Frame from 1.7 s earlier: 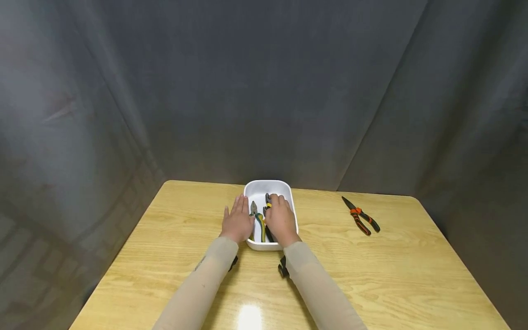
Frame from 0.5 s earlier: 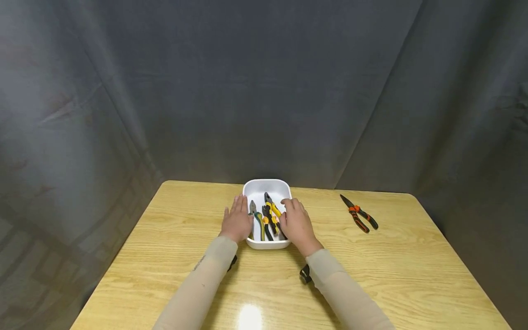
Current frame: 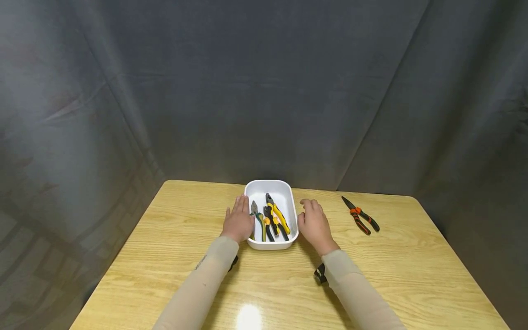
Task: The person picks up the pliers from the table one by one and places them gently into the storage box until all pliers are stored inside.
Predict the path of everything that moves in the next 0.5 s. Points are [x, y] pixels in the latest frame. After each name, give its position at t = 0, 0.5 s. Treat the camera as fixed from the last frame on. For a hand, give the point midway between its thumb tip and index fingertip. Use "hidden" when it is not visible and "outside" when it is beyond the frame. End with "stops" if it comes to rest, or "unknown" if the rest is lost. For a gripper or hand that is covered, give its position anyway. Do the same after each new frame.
right hand: [306, 209] [324, 207]

